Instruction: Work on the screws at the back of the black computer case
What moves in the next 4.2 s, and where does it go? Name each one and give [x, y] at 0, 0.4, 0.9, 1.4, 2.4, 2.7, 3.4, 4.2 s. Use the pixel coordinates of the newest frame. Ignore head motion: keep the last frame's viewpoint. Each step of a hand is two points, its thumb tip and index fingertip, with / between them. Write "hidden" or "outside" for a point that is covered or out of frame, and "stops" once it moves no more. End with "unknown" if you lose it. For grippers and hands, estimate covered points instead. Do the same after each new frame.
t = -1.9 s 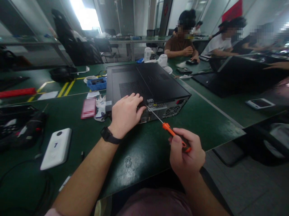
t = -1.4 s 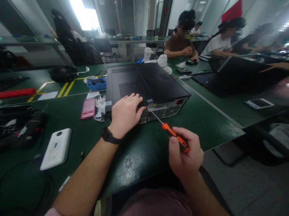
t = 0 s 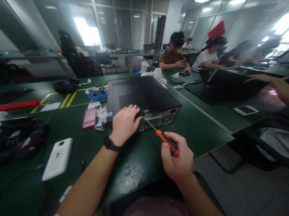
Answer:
right hand: [165, 142]/[166, 135] [164, 142]/[165, 135] [161, 147]/[162, 139] [161, 148]/[161, 139] [165, 144]/[165, 138] stops

